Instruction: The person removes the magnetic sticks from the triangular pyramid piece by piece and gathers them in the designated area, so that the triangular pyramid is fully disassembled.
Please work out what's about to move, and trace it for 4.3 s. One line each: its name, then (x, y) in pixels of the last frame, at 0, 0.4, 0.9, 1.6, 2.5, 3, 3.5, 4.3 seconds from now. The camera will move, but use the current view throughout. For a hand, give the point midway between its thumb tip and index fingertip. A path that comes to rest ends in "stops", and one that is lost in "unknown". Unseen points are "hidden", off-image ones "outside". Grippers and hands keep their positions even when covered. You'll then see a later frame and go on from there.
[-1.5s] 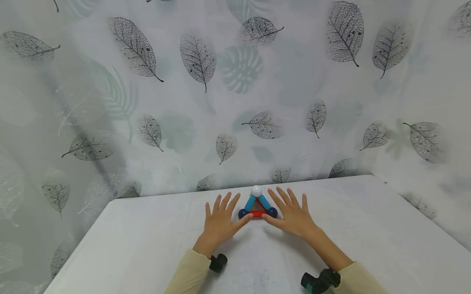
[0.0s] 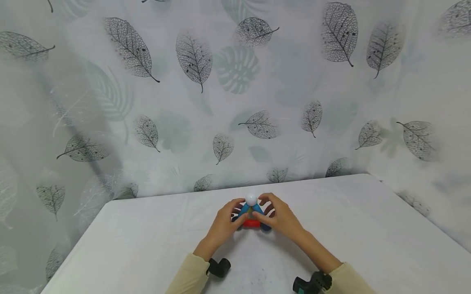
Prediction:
white magnetic ball: (251, 200) (253, 204) (254, 204) (254, 204) (254, 205) (254, 204) (255, 205) (265, 197)
light blue magnetic stick: (258, 210) (262, 213) (262, 213) (262, 212) (262, 212) (262, 212) (264, 214) (268, 213)
left hand: (249, 208) (253, 212) (253, 213) (240, 210) (233, 216) (242, 215) (251, 226) (251, 224)
right hand: (257, 208) (255, 206) (256, 206) (255, 205) (256, 206) (256, 205) (257, 205) (266, 196)

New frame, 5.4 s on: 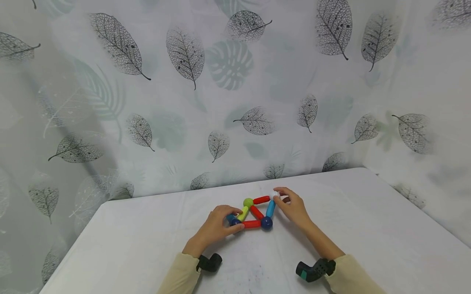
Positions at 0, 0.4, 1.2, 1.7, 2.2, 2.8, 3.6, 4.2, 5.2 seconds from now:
magnetic stick-and-ball pyramid structure: (248, 217) (247, 216) (236, 216) (229, 214) (217, 210) (216, 210) (209, 212) stops
white magnetic ball: (275, 196) (277, 202) (266, 209) (255, 215) (250, 219) (251, 218) (251, 218) (251, 217) (250, 221)
light blue magnetic stick: (271, 208) (271, 211) (256, 218) (247, 220) (238, 223) stops
red magnetic stick: (261, 200) (262, 202) (252, 206) (244, 210) (240, 211) (240, 211) (241, 211) (242, 213) (238, 209)
dark blue magnetic ball: (266, 223) (264, 223) (247, 227) hidden hidden hidden hidden hidden hidden
left hand: (244, 220) (243, 219) (245, 217) (245, 217) (247, 223) (247, 227) (246, 214) (246, 215) (241, 209)
right hand: (276, 194) (278, 200) (266, 207) (256, 215) (250, 220) stops

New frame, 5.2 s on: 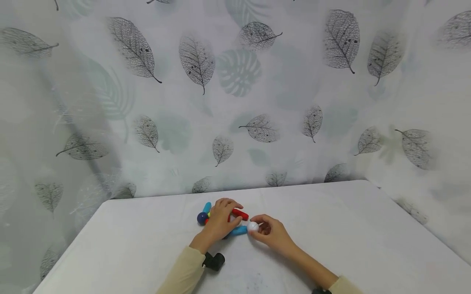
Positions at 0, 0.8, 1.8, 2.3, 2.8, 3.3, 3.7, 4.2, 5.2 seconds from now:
magnetic stick-and-ball pyramid structure: (209, 216) (224, 218) (227, 215) stops
white magnetic ball: (252, 227) (244, 242) (246, 242) stops
light blue magnetic stick: (239, 231) (242, 228) (246, 225) (248, 224) (249, 223) (253, 223) (259, 225) (264, 237) (264, 240)
left hand: (244, 214) (234, 234) (240, 230) (242, 229) (242, 230) (242, 230) (241, 230) (241, 230) (253, 243)
right hand: (252, 227) (244, 243) (248, 232) (249, 225) (250, 224) (254, 222) (261, 226) (267, 236) (267, 241)

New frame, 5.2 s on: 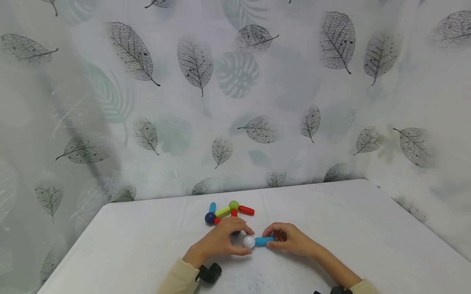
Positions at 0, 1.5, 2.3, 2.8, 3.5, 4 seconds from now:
magnetic stick-and-ball pyramid structure: (226, 216) (228, 218) (237, 216) stops
dark blue magnetic ball: (235, 232) (234, 229) (245, 227) (247, 227) (244, 230) (244, 231)
left hand: (253, 243) (238, 227) (237, 225) (238, 224) (238, 216) (248, 210)
right hand: (267, 241) (270, 240) (268, 230) (267, 216) (259, 213) (259, 214)

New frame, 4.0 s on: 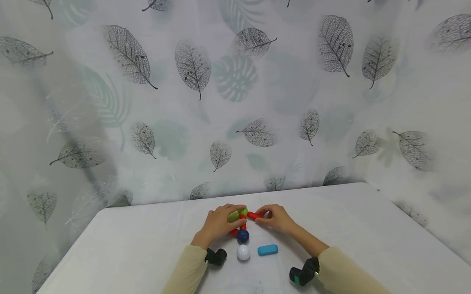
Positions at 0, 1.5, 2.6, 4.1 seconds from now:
red magnetic stick: (255, 216) (264, 228) (265, 237) (264, 237)
dark blue magnetic ball: (243, 236) (244, 233) (246, 222) (254, 222)
left hand: (247, 214) (240, 210) (234, 210) (249, 223)
right hand: (258, 218) (268, 229) (268, 233) (254, 222)

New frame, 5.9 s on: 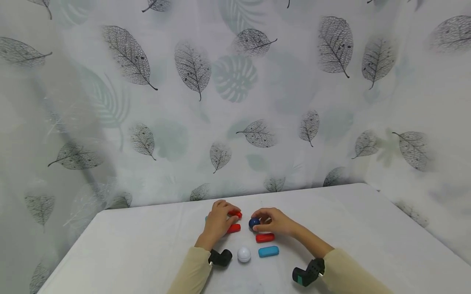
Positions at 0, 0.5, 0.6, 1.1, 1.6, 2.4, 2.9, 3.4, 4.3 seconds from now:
magnetic stick-and-ball pyramid structure: (233, 221) (232, 221) (232, 221) (232, 221) (231, 222) (222, 222) (227, 219) (232, 216) (235, 217)
dark blue magnetic ball: (254, 224) (250, 227) (249, 228) (242, 235) stops
left hand: (240, 215) (237, 215) (237, 215) (235, 215) (235, 215) (228, 229) (231, 229) (236, 225) (237, 224)
right hand: (254, 224) (251, 226) (249, 227) (243, 233) (243, 233) (244, 227) (249, 222) (250, 221) (247, 224)

